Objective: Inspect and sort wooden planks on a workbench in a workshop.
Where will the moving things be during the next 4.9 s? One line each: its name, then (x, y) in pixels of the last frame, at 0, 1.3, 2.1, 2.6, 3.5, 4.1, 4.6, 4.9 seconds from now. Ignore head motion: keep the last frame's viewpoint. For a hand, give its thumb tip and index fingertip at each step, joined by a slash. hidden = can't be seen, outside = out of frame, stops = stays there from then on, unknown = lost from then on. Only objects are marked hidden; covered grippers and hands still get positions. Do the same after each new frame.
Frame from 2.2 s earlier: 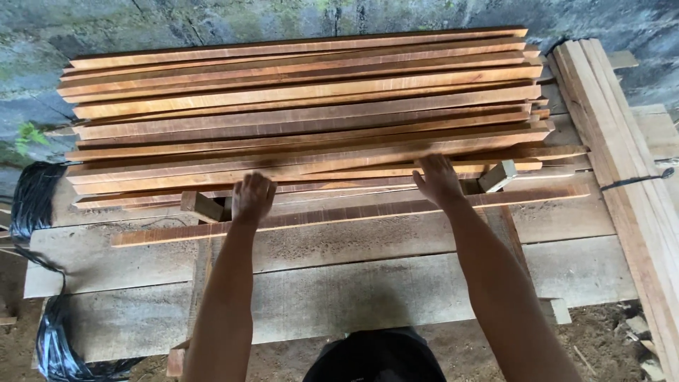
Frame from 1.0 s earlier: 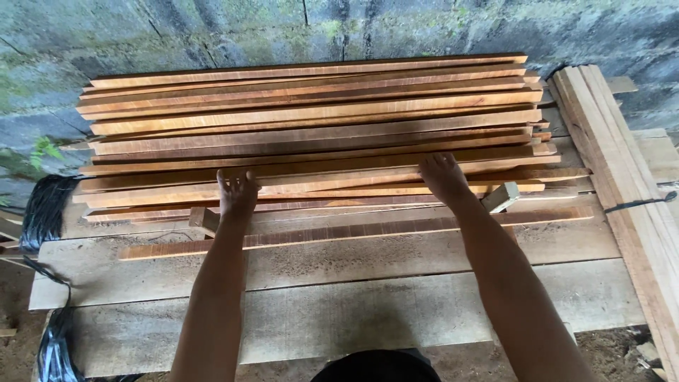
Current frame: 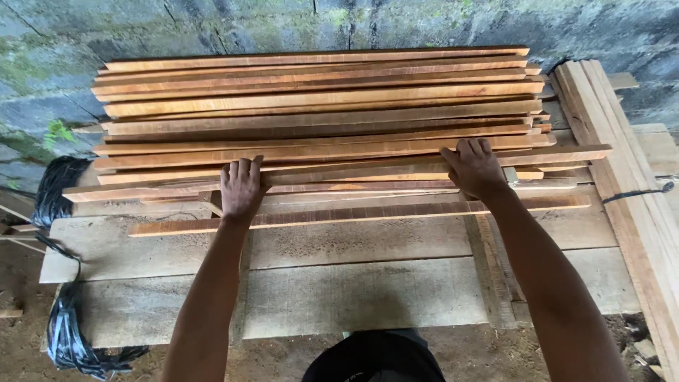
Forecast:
pale brown wooden plank: (342, 174) (350, 209) (344, 211) (348, 212) (345, 208) (341, 211) (346, 202) (344, 204)
left hand: (271, 184)/(258, 159) (277, 223)/(270, 205) (292, 222)/(279, 208) (291, 226)/(282, 212) (317, 223)/(302, 214) (347, 197)/(337, 211) (312, 193)/(294, 211) (298, 195)/(287, 210)
right hand: (452, 164)/(445, 150) (439, 213)/(443, 191) (427, 214)/(428, 197) (426, 215)/(424, 198) (379, 215)/(396, 205) (343, 219)/(357, 215) (389, 210)/(405, 201) (394, 209)/(410, 199)

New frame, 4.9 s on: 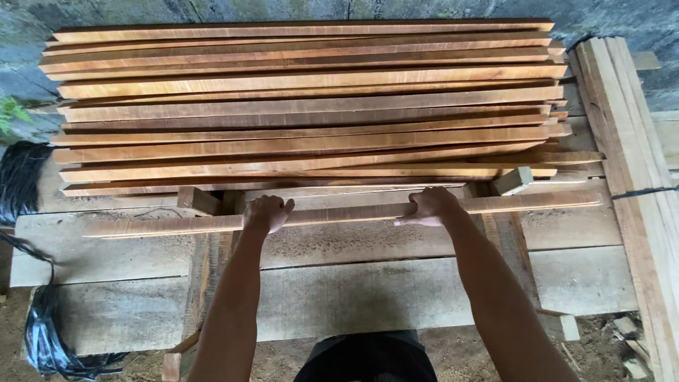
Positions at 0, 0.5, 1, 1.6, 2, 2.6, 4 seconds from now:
pale brown wooden plank: (344, 214) (343, 214) (348, 214) (352, 216) (348, 218) (357, 220) (345, 213)
left hand: (294, 203)/(282, 218) (293, 203)/(283, 215) (289, 204)/(281, 216) (285, 206)/(281, 211) (289, 201)/(280, 212) (294, 212)/(286, 215) (258, 147)/(255, 144)
right hand: (398, 224)/(416, 211) (398, 219)/(419, 209) (401, 222)/(421, 211) (404, 215)/(424, 218) (404, 209)/(424, 221) (408, 206)/(422, 218) (396, 138)/(401, 138)

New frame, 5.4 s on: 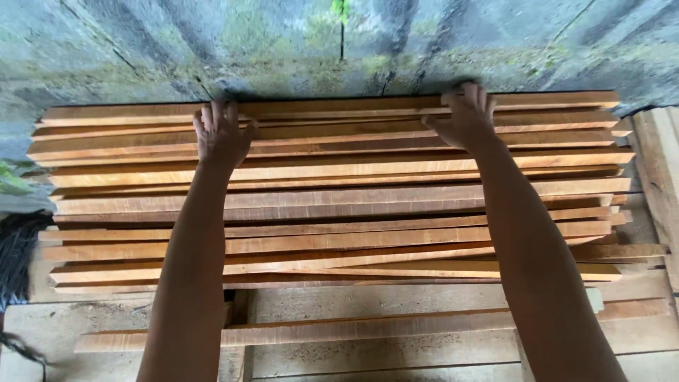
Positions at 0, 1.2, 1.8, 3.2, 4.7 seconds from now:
orange-brown wooden plank: (324, 134) (336, 148) (357, 182) (341, 194) (367, 273)
left hand: (252, 128)/(234, 109) (268, 156)/(249, 142) (272, 220)/(258, 189) (261, 222)/(250, 216) (270, 338)/(259, 329)
right hand: (423, 120)/(446, 105) (416, 142)/(440, 125) (429, 199)/(444, 159) (448, 217)/(452, 204) (496, 323)/(519, 317)

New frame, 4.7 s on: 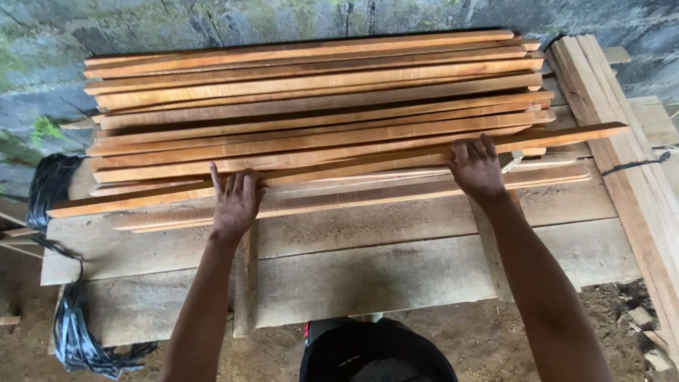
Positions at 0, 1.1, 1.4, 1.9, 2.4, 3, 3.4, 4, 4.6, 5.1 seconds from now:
orange-brown wooden plank: (345, 168) (353, 203) (353, 212) (354, 213) (356, 214) (349, 215) (351, 209) stops
left hand: (264, 188)/(255, 176) (272, 208)/(268, 204) (292, 226)/(278, 212) (289, 228)/(277, 218) (290, 236)/(286, 217) (291, 233)/(286, 221) (293, 222)/(292, 217) (301, 218)/(287, 198) stops
right hand: (440, 159)/(454, 148) (443, 195)/(443, 182) (430, 212)/(438, 190) (425, 211)/(436, 199) (421, 210)/(425, 194) (420, 211)/(424, 196) (419, 206)/(426, 194) (420, 210)/(417, 178) stops

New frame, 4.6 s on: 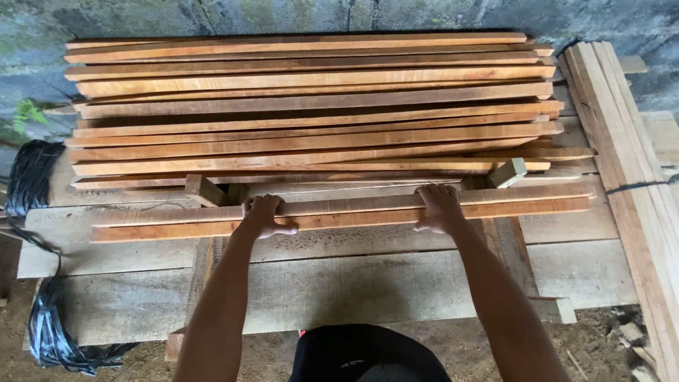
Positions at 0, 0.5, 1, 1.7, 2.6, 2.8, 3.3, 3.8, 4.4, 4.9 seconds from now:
left hand: (296, 232)/(283, 205) (298, 232)/(284, 205) (298, 232)/(285, 204) (299, 231)/(286, 203) (300, 233)/(287, 205) (300, 234)/(288, 205) (300, 234)/(287, 204) (300, 234)/(288, 205) (299, 231)/(277, 198) (278, 231)/(275, 221)
right hand: (415, 229)/(417, 192) (415, 229)/(419, 194) (416, 230)/(420, 196) (416, 228)/(421, 195) (417, 231)/(422, 197) (418, 231)/(423, 197) (419, 231)/(422, 197) (420, 230)/(423, 196) (423, 221)/(423, 190) (424, 223)/(423, 208)

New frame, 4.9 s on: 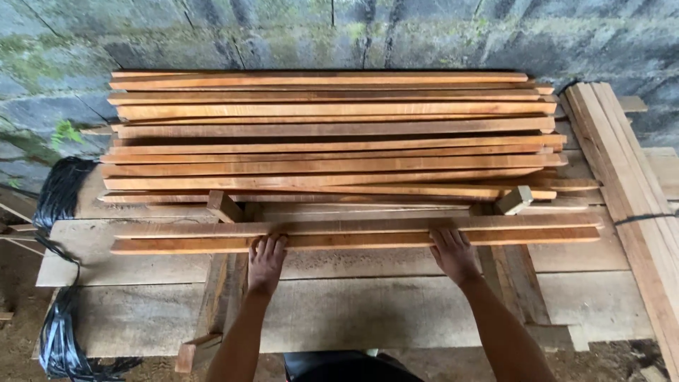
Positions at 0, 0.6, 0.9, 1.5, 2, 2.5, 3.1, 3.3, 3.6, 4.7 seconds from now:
left hand: (288, 250)/(285, 239) (291, 253)/(286, 240) (295, 254)/(287, 242) (291, 251)/(285, 238) (312, 247)/(306, 211) (319, 245)/(306, 216) (325, 237)/(310, 216) (325, 236)/(310, 215) (324, 235)/(310, 217) (309, 236)/(302, 222)
right hand: (432, 247)/(431, 232) (431, 248)/(434, 237) (431, 246)/(435, 233) (430, 245)/(432, 232) (415, 242)/(419, 210) (403, 238)/(417, 215) (401, 235)/(419, 217) (400, 233)/(419, 217) (401, 232)/(420, 218) (412, 231)/(422, 214)

